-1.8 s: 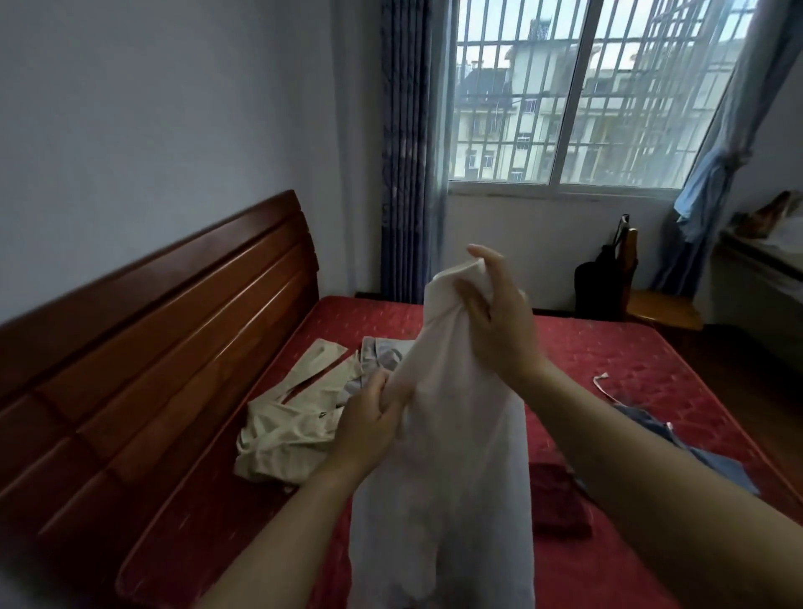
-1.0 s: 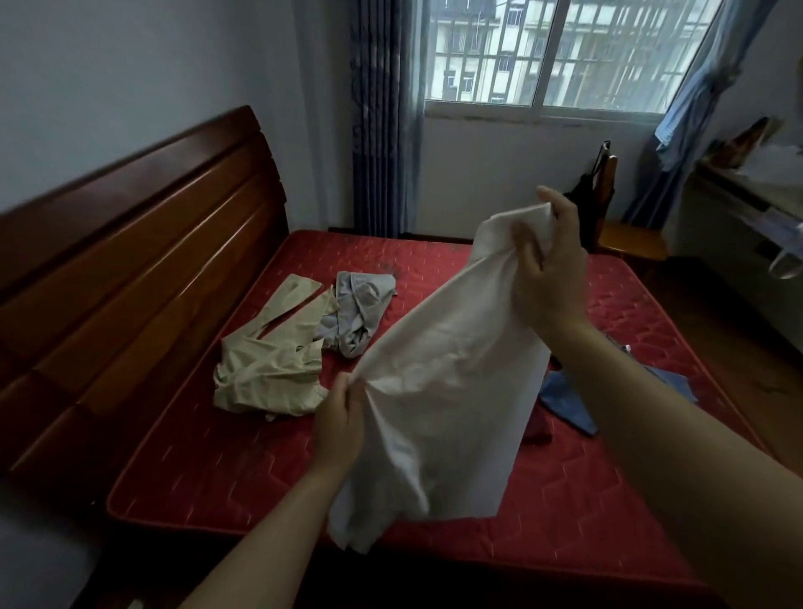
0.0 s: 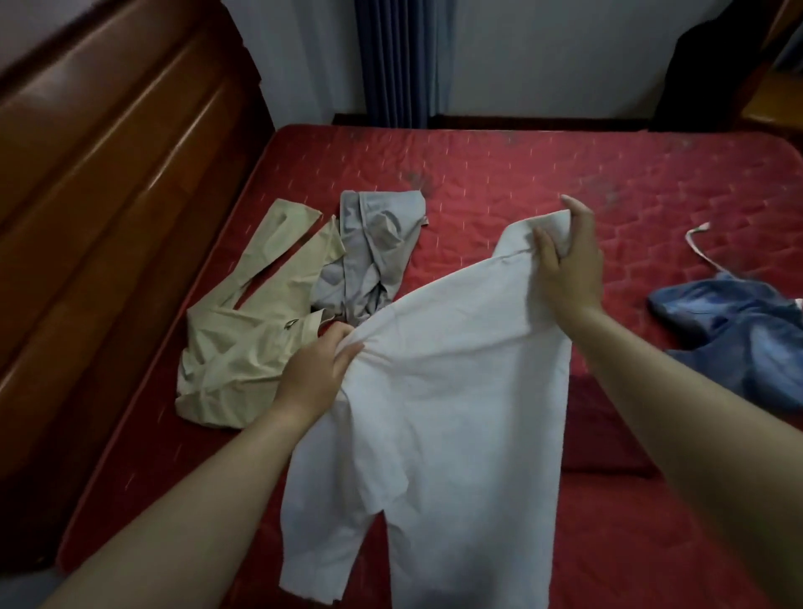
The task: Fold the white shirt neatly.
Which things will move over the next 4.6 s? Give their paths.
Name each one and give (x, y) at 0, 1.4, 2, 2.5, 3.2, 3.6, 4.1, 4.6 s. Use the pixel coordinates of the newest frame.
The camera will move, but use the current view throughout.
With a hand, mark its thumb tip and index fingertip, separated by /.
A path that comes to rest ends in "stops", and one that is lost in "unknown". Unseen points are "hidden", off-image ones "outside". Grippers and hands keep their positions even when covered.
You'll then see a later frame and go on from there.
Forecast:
white shirt: (458, 414) (443, 390) (440, 402) (433, 415) (417, 423) (428, 424) (458, 438) (458, 433)
left hand: (361, 343)/(354, 340) (339, 444)/(321, 422) (333, 456)/(330, 452) (328, 461)/(326, 463) (291, 481)/(289, 467) (306, 457)/(305, 465) (502, 491)/(494, 475) (431, 450)/(428, 437)
right hand: (538, 228)/(563, 201) (424, 427)/(439, 408) (394, 442)/(400, 432) (382, 459)/(386, 470) (346, 461)/(361, 434) (392, 464)/(407, 439) (513, 475)/(521, 452) (477, 466)/(486, 443)

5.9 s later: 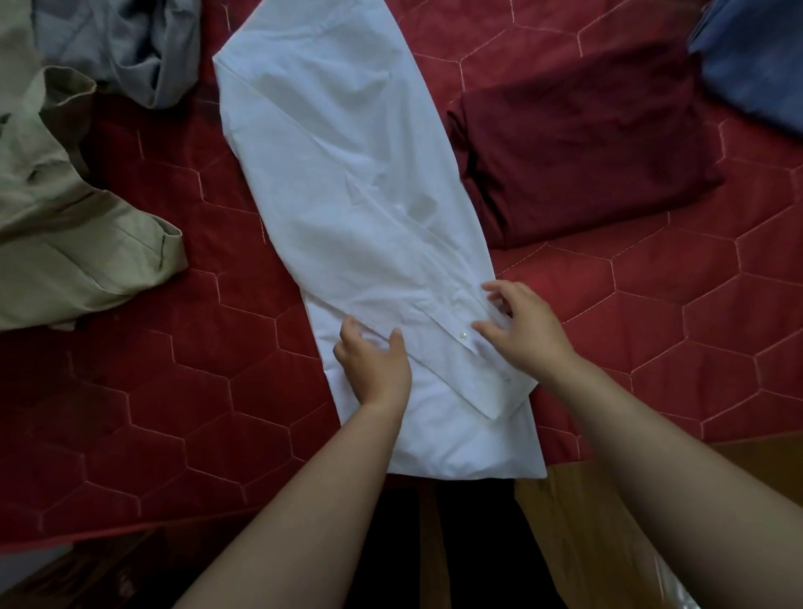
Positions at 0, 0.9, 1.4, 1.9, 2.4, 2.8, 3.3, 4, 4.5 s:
white shirt: (383, 232) (370, 231) (371, 223) (359, 192) (347, 144) (345, 134) (346, 169) (333, 167) (295, 2)
left hand: (398, 328)/(353, 316) (368, 332)/(345, 307) (305, 200)/(290, 169) (297, 78)/(274, 38) (334, 153)/(328, 108) (335, 179)/(331, 137) (310, 237)/(290, 196) (292, 327)/(281, 290) outside
right hand: (474, 322)/(480, 285) (443, 334)/(464, 315) (431, 261)/(442, 245) (373, 199)/(391, 157) (372, 191)/(384, 151) (350, 167)/(348, 131) (392, 265)/(400, 226) (423, 331)/(422, 281) outside

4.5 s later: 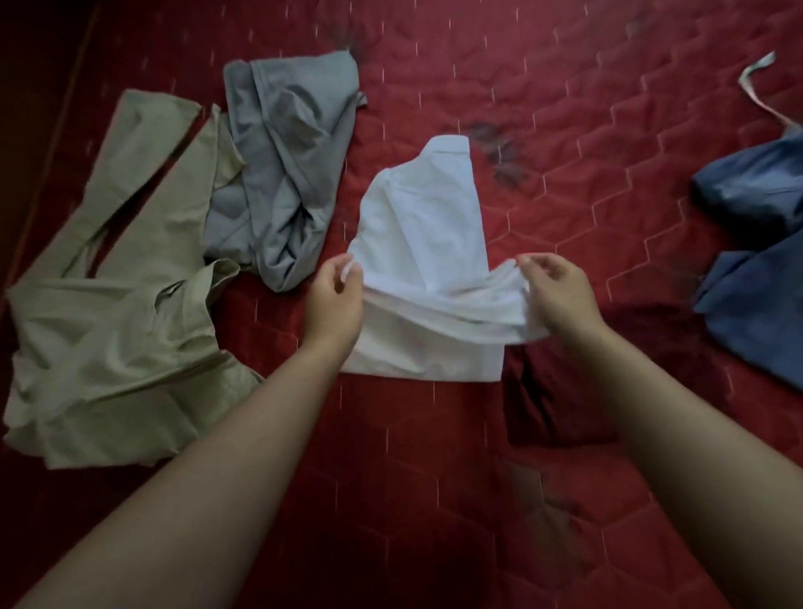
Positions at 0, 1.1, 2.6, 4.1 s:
white shirt: (427, 283) (422, 274) (439, 400) (423, 431)
left hand: (357, 263)/(358, 253) (386, 367)/(387, 341) (413, 384)/(395, 354) (382, 425)/(362, 399)
right hand: (521, 258)/(514, 264) (437, 377)/(442, 350) (463, 362)/(476, 333) (453, 433)/(467, 399)

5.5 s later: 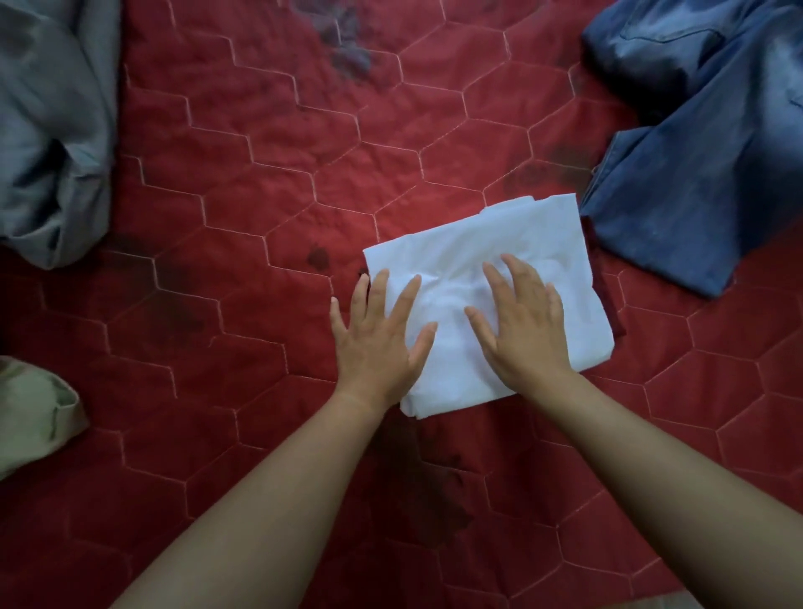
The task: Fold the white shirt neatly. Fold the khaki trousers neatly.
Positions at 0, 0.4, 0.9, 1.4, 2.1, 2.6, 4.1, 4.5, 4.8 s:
white shirt: (477, 301) (496, 301) stops
khaki trousers: (35, 412) (35, 412) outside outside outside (87, 346) outside hidden hidden
left hand: (429, 322)/(411, 275) (164, 359)/(150, 307) outside outside (179, 339)/(193, 305) (277, 341)/(298, 312) (104, 263)/(52, 245) unknown
right hand: (470, 307)/(488, 263) (216, 350)/(249, 296) outside outside/(5, 324) (293, 373)/(325, 354) (298, 444)/(306, 425) (278, 387)/(288, 397) unknown

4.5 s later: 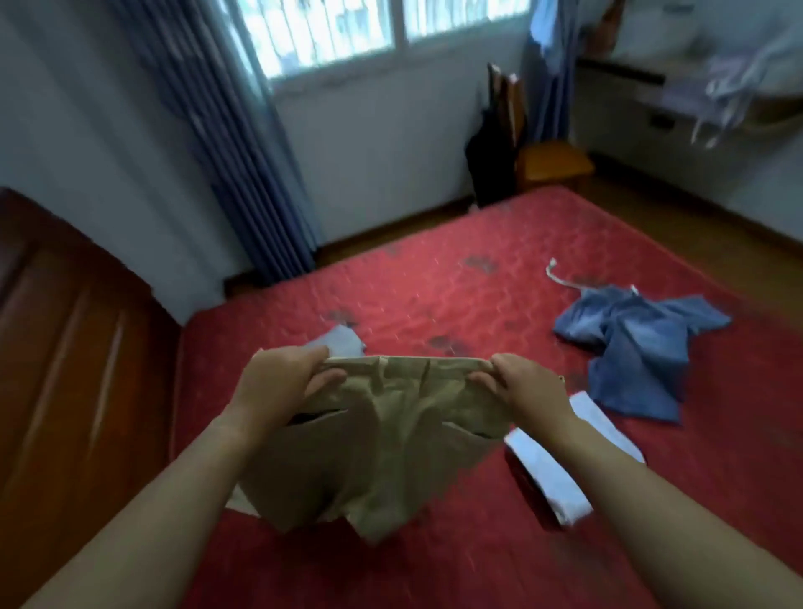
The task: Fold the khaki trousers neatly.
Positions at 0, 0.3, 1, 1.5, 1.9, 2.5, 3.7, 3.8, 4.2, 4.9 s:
khaki trousers: (370, 439) (334, 402) (621, 520) (535, 552) outside (312, 567) hidden (537, 336) (491, 509) (458, 570)
left hand: (348, 368)/(317, 371) (108, 207)/(93, 263) unknown
right hand: (468, 373)/(496, 381) (484, 162)/(551, 187) outside (553, 261)/(571, 293) (353, 398)/(347, 454) (407, 91)/outside unknown

